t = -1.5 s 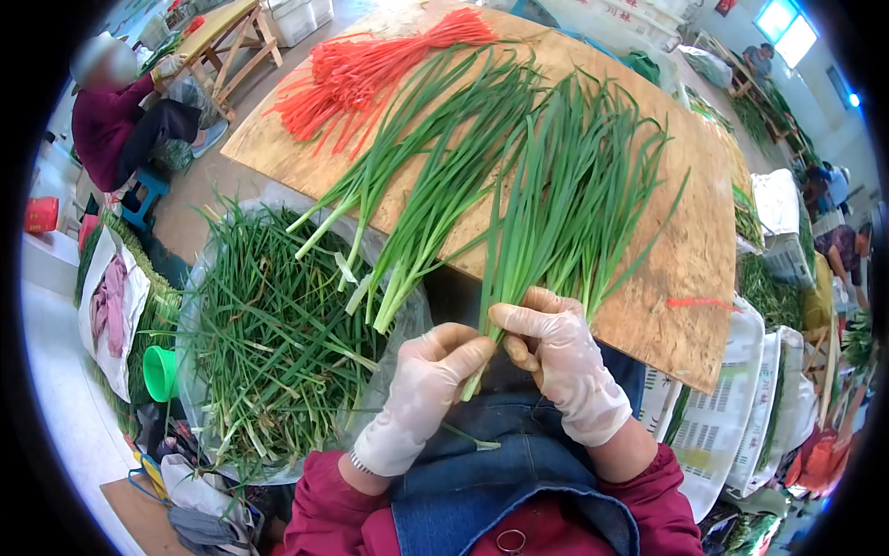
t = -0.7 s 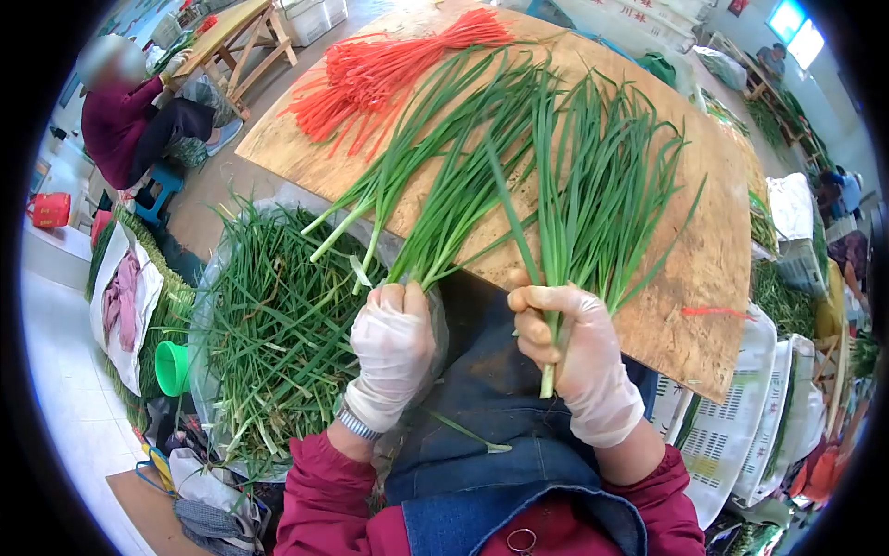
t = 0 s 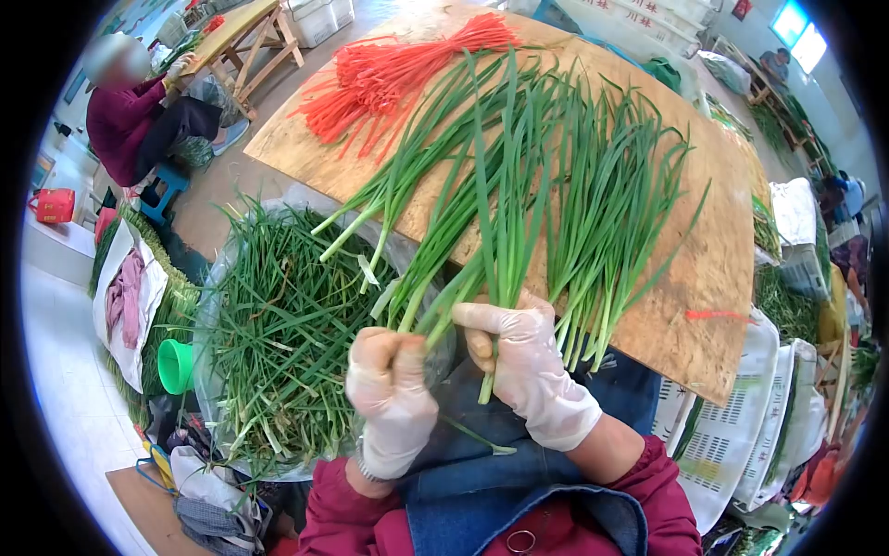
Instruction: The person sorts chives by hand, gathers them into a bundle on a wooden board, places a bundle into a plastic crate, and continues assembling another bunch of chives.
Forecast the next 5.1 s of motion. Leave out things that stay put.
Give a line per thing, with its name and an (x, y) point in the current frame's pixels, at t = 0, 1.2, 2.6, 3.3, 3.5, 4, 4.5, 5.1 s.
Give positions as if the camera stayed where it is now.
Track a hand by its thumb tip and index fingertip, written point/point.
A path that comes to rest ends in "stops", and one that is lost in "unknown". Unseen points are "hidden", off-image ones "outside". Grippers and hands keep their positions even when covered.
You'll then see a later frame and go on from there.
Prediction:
bundle of trimmed chives: (511, 229) (563, 235) (517, 240) (498, 246) (517, 250) (519, 247) (532, 246) (507, 261)
left hand: (414, 338)/(411, 346) (380, 335)/(377, 326) (470, 324)/(473, 328) (462, 295)/(467, 291) (438, 287)/(438, 292) (462, 326)/(480, 323) (446, 303)/(452, 310) (457, 305)/(473, 315)
right hand: (461, 307)/(462, 306) (543, 284)/(512, 286) (474, 310)/(473, 311) (465, 329)/(473, 324) (477, 319)/(483, 319) (479, 304)/(476, 298) (507, 306)/(503, 298) (474, 336)/(478, 333)

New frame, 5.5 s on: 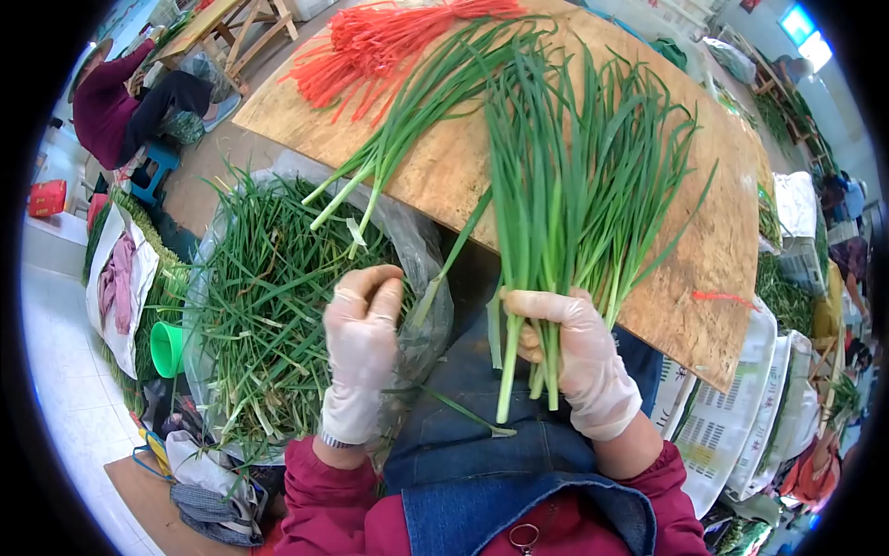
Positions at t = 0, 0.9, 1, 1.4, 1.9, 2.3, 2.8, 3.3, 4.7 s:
bundle of trimmed chives: (535, 229) (605, 166) (639, 138) (573, 152) (553, 153) (573, 162) (588, 168) (579, 180) (587, 186)
left hand: (392, 281)/(396, 270) (268, 366)/(253, 359) (316, 302)/(295, 277) (405, 241)/(396, 230) (296, 318)/(279, 314) (378, 163)/(362, 159) (293, 157)/(287, 152) (488, 266)/(496, 278) (300, 131)/(296, 136)
right hand: (515, 302)/(505, 298) (609, 201)/(568, 172) (644, 193)/(603, 144) (515, 216)/(507, 213) (519, 225)/(511, 228) (548, 236)/(525, 240) (567, 230)/(554, 237) (535, 255)/(534, 250) (569, 247)/(552, 256)

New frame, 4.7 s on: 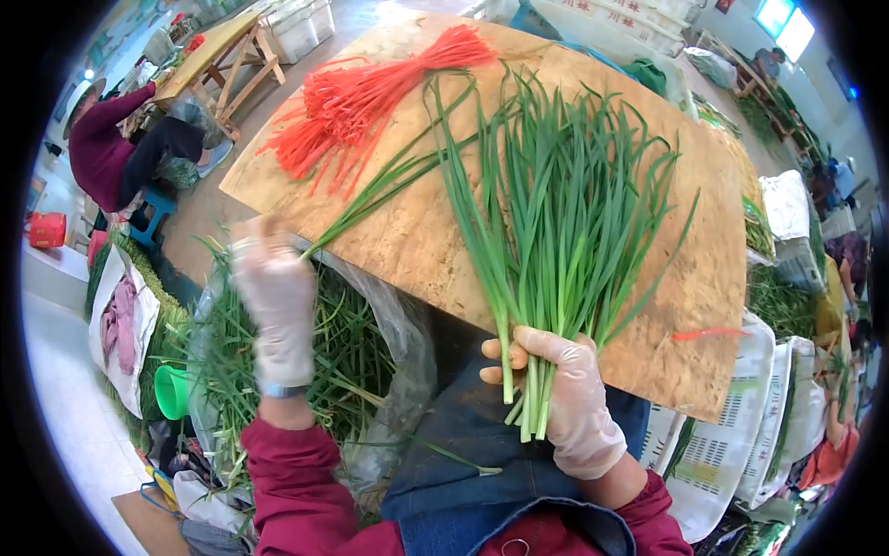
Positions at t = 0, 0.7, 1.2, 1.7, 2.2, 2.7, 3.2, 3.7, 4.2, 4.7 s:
bundle of trimmed chives: (545, 264) (624, 259) (598, 262) (587, 249) (578, 306) (563, 345) (524, 339) (822, 213) (751, 160) (749, 148)
left hand: (275, 221)/(273, 223) (465, 346)/(465, 332) (512, 300)/(490, 291) (565, 286)/(537, 274) (557, 396)/(524, 356) (554, 380)/(546, 360) (507, 415)/(508, 383) (748, 315)/(739, 207) (712, 269)/(707, 212) (695, 253)/(716, 182)
right hand: (527, 327)/(511, 335) (598, 327)/(590, 327) (620, 334)/(628, 318) (554, 316)/(551, 304) (524, 384)/(514, 365) (485, 461)/(469, 429) (527, 384)/(502, 366) (855, 276)/(813, 156) (731, 232)/(727, 158) (693, 232)/(718, 138)

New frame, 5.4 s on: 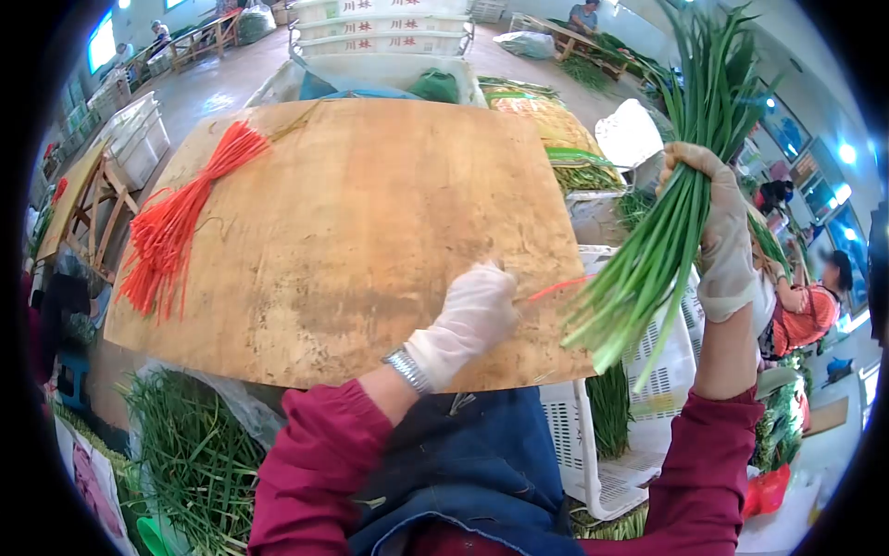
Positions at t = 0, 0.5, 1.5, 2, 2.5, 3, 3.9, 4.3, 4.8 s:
bundle of trimmed chives: (681, 208) (586, 224) (493, 236) (491, 227) (496, 230) (516, 243) stops
single red tie: (556, 288) (529, 267) (454, 256) (560, 252) stops
left hand: (520, 304)/(504, 283) (468, 254)/(460, 247) (442, 251)/(437, 240) (467, 274)/(456, 258) (461, 279)/(453, 261) (573, 398)/(580, 390) (606, 411)/(611, 403) stops
right hand: (682, 147)/(672, 151) (573, 189)/(575, 195) (490, 179)/(508, 193) (530, 233)/(538, 235) (543, 250)/(531, 234) (695, 337)/(691, 329) (546, 460)/(565, 457) (586, 438)/(595, 429) (564, 457)/(562, 459)

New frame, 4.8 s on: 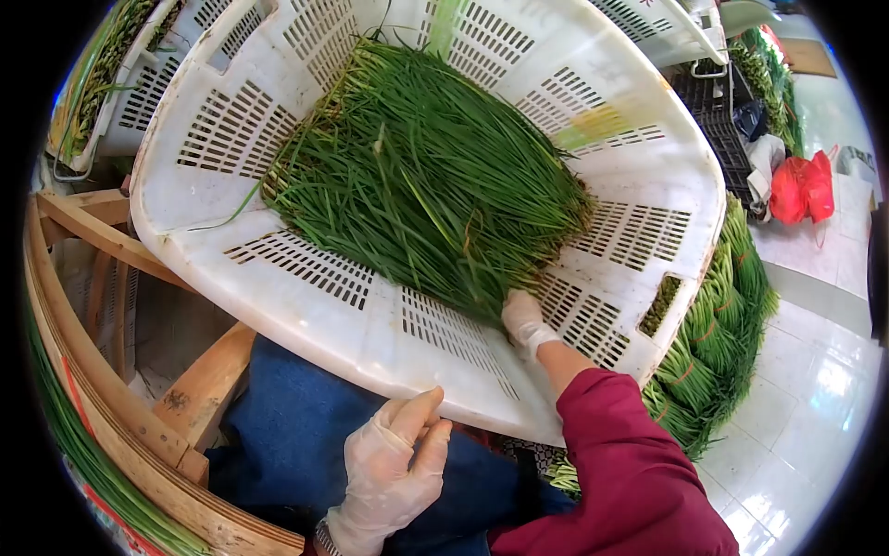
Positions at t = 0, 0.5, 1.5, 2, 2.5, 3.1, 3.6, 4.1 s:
bunch of untrimmed chives: hidden hidden (406, 250) (405, 256) (437, 253) (430, 298) (428, 363) hidden
left hand: (434, 425)/(438, 395) (432, 427)/(436, 395) (450, 427)/(440, 391) (449, 421)/(445, 388) (441, 437)/(440, 406) (427, 437)/(421, 407) (513, 491)/(495, 466) unknown
right hand: (506, 303)/(508, 300) (482, 317)/(514, 285) (482, 312)/(509, 274) (484, 306)/(506, 275) (525, 301)/(528, 278) (468, 359)/(471, 344) (553, 466)/(525, 456) unknown

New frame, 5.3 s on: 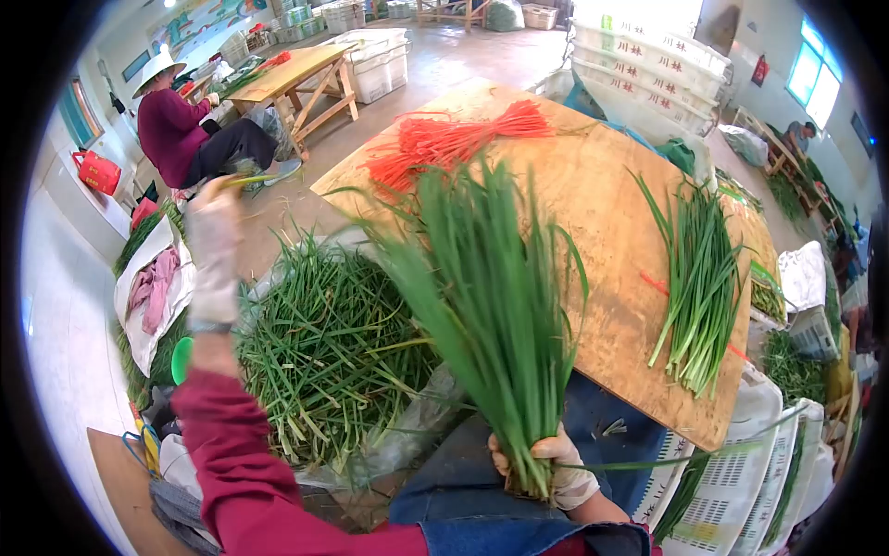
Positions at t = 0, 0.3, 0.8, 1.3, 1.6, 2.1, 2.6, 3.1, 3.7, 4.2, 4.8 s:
bunch of untrimmed chives: (500, 320) (524, 314) (527, 314) (527, 320) (534, 316) (532, 322) (532, 315) (527, 314) (528, 325) (531, 319) (544, 324)
left hand: (228, 187)/(238, 180) (304, 335)/(290, 309) (490, 288)/(477, 292) (428, 301)/(427, 277) (423, 280)/(432, 273) (213, 359)/(207, 357) (459, 227)/(454, 231) (413, 218)/(410, 221) (373, 160)/(379, 162) (192, 149)/(204, 145) (199, 357)/(200, 360)
right hand: (539, 444)/(503, 423) (576, 431)/(512, 416) (567, 431)/(508, 420) (581, 430)/(516, 419) (582, 428)/(512, 418) (583, 426)/(513, 418) (583, 427)/(517, 422) (580, 425)/(512, 417) (576, 428)/(512, 417) (578, 427)/(517, 413) (611, 429)/(543, 419)

